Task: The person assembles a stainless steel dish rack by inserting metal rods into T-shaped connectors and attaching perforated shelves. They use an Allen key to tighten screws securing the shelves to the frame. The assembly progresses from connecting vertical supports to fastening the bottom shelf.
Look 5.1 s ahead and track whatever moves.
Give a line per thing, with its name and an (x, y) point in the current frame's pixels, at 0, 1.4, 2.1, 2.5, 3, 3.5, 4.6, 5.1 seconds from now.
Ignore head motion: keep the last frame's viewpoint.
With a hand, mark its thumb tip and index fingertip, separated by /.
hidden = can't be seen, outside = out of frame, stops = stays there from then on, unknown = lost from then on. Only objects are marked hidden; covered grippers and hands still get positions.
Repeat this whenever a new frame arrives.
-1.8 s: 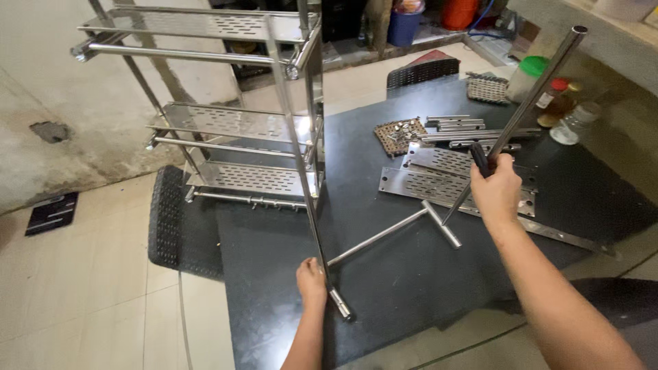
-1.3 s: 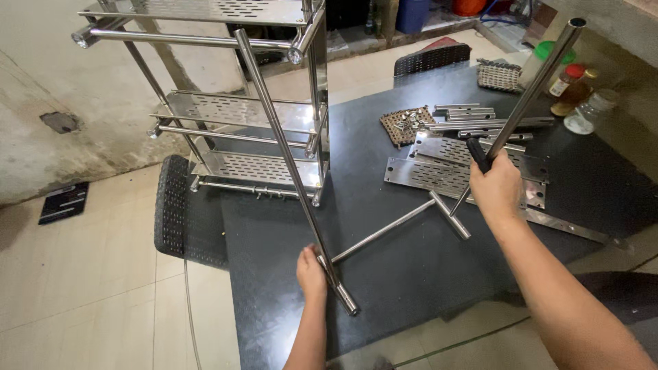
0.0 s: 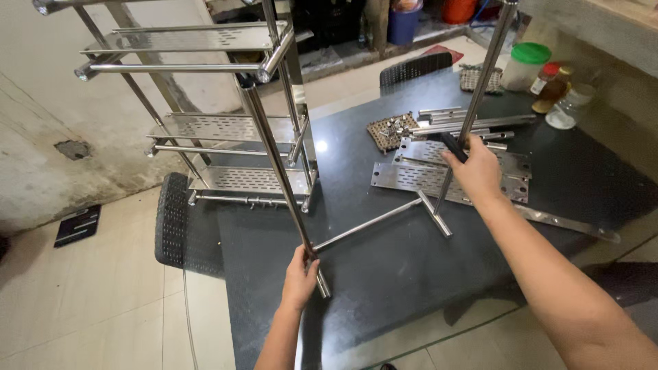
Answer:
steel rod frame with T-shaped feet: (368, 224) (377, 217) (379, 218) (386, 222) (386, 222) (386, 222) (374, 230) (372, 227)
perforated steel shelf: (432, 180) (432, 180) (449, 178) (461, 107) outside (374, 33) (414, 51) (410, 50)
black-handled screwdriver: (455, 149) (474, 223) (497, 212) stops
left hand: (317, 261)/(311, 244) (467, 242)/(464, 235) (459, 234)/(454, 228) (453, 214)/(446, 206) (245, 102)/(230, 92) (202, 58)/(232, 53) (243, 61)/(252, 49) (233, 64)/(252, 53)
right hand: (442, 154)/(460, 139) (470, 232)/(474, 221) (473, 194)/(469, 163) (508, 140)/(512, 103) (526, 18)/outside (459, 54)/outside (526, 58)/(486, 1) (509, 62)/outside

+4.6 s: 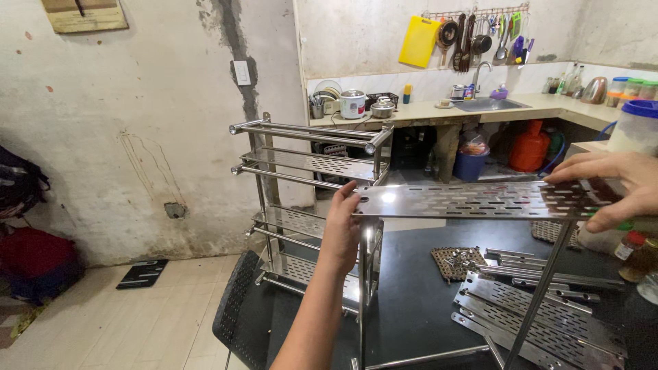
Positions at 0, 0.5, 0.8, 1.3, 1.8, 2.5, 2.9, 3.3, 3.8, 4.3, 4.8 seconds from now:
perforated steel shelf: (483, 200) (480, 201) (471, 183) (447, 194) (449, 204) (462, 210) (467, 192) (465, 186) (467, 204) (489, 216) (509, 231)
left hand: (354, 195)/(359, 184) (348, 197)/(358, 187) (330, 196)/(352, 187) (332, 198)/(360, 198) (317, 201)/(347, 195) (341, 205)/(356, 202) (334, 206)/(358, 200) (336, 201)/(355, 187) (337, 199)/(344, 186) (338, 202)/(345, 189) (340, 202)/(350, 190)
right hand: (591, 230)/(550, 177) (574, 233)/(543, 172) (568, 222)/(540, 169) (553, 252)/(518, 180) (562, 258)/(513, 171) (553, 252)/(515, 165) (555, 245)/(534, 151) (538, 254)/(548, 159) (540, 235)/(545, 186) (574, 229)/(571, 216) (586, 223)/(580, 219)

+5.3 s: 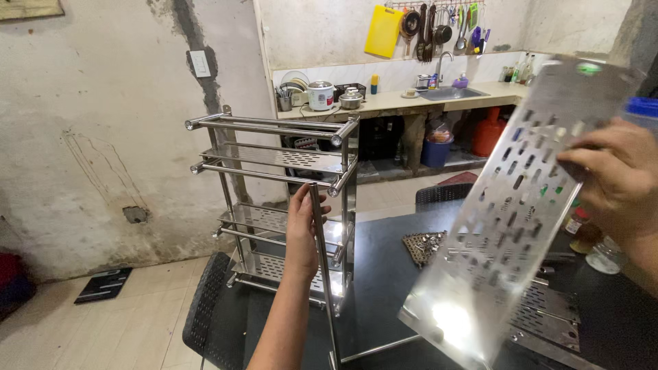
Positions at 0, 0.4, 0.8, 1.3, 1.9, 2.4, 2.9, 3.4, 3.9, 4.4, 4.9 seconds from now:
steel rod frame with T-shaped feet: (393, 344) (399, 340) (398, 343) (398, 343) (398, 343) (398, 343) (398, 344) (401, 339) (411, 335) stops
perforated steel shelf: (519, 211) (486, 209) (422, 250) (397, 245) (401, 233) (446, 187) (450, 179) (446, 187) (459, 191) (434, 204) (424, 208)
left hand: (306, 200)/(310, 185) (317, 201)/(310, 186) (350, 229)/(344, 213) (369, 254)/(338, 201) (373, 269)/(365, 231) (330, 223)/(301, 200) (320, 203)/(315, 187) (330, 214)/(329, 202) (387, 265)/(393, 248) (370, 226)/(379, 220) (367, 228)/(372, 224)
right hand: (556, 171)/(568, 162) (479, 167)/(477, 162) (364, 218)/(370, 210) (345, 257)/(334, 235) (356, 297)/(318, 277) (422, 234)/(370, 185) (440, 221)/(380, 180) (443, 223)/(378, 191) (444, 236)/(376, 198) (510, 175)/(510, 128) (506, 192)/(501, 181)

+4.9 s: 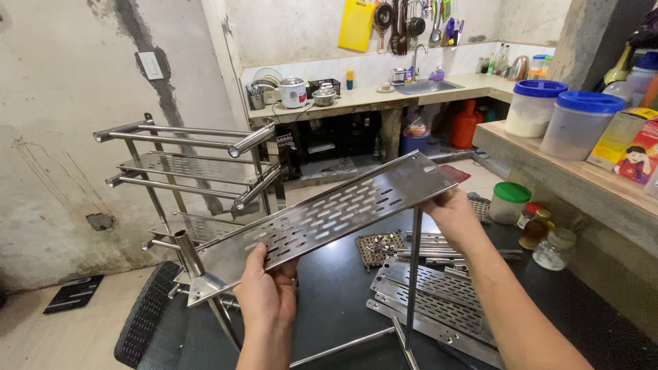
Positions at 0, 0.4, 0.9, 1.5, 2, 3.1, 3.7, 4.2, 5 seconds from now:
perforated steel shelf: (327, 222) (323, 229) (331, 257) (349, 353) outside (348, 359) (350, 356) (343, 354) (353, 350)
black-handled screwdriver: hidden hidden hidden hidden (463, 353) (463, 353) (463, 353) (463, 353) (455, 325)
left hand: (257, 245)/(267, 240) (255, 251)/(265, 247) (271, 277)/(279, 271) (313, 360)/(317, 355) outside outside outside outside outside/(436, 354)
right hand: (418, 202)/(414, 190) (424, 202)/(418, 186) (456, 219)/(437, 201) (423, 333)/(421, 323) (426, 348)/(430, 341) (416, 346)/(425, 340) (415, 359)/(426, 342) (384, 364)/(384, 352) (448, 347)/(450, 333)

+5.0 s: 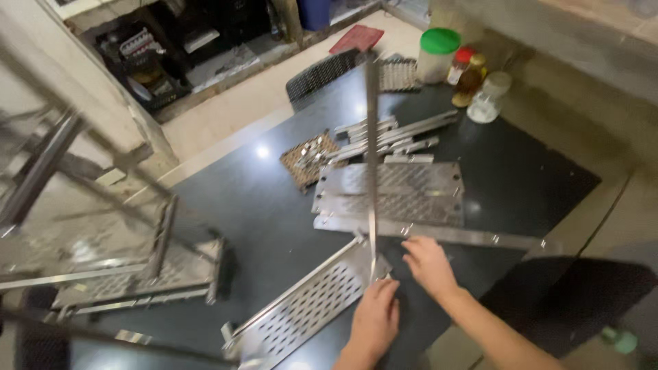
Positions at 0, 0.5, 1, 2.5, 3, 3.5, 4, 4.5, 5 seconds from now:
perforated steel shelf: (308, 306) (332, 276) (332, 276) (332, 276) (332, 276) (324, 273) (323, 272) (314, 278) (304, 285)
black-handled screwdriver: (409, 225) (401, 210) (401, 205) (333, 280) (299, 339) (308, 362) (305, 347) (301, 348) (288, 322)
small steel screw: hidden hidden hidden (308, 283) (264, 354) (274, 340) (272, 329) (268, 333) (262, 343)
left hand: (394, 302)/(396, 282) (341, 266)/(346, 261) (317, 156)/(317, 156) (303, 282)/(306, 280) outside outside/(249, 363) (262, 364)/(262, 355) (258, 351)/(253, 346) (260, 348)/(253, 342)
right hand: (407, 257)/(405, 244) (405, 214)/(399, 198) (389, 206)/(387, 206) (310, 283)/(312, 277) (270, 354)/(271, 356) (280, 337)/(282, 338) (279, 327)/(278, 329) (275, 328)/(273, 330) (265, 340)/(268, 341)

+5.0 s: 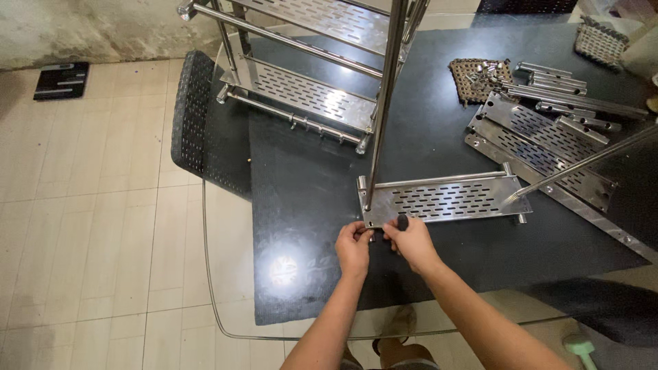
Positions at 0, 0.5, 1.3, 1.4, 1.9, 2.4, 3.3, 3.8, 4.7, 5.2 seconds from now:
black-handled screwdriver: (402, 224) (386, 211) (378, 215) (378, 214) (382, 211) (380, 215) (390, 209) (395, 219) (385, 226) (384, 224)
left hand: (370, 232)/(364, 225) (370, 233)/(365, 225) (376, 235)/(368, 226) (376, 236)/(368, 226) (380, 247)/(369, 224) (376, 238)/(370, 226) stops
right hand: (384, 227)/(384, 229) (378, 222)/(386, 221) (371, 225)/(379, 220) (371, 225)/(379, 220) (374, 224)/(382, 227) (373, 229)/(380, 227) (378, 220)/(382, 219) (391, 222)/(394, 211) (388, 226)/(398, 218) (393, 223)/(392, 211)

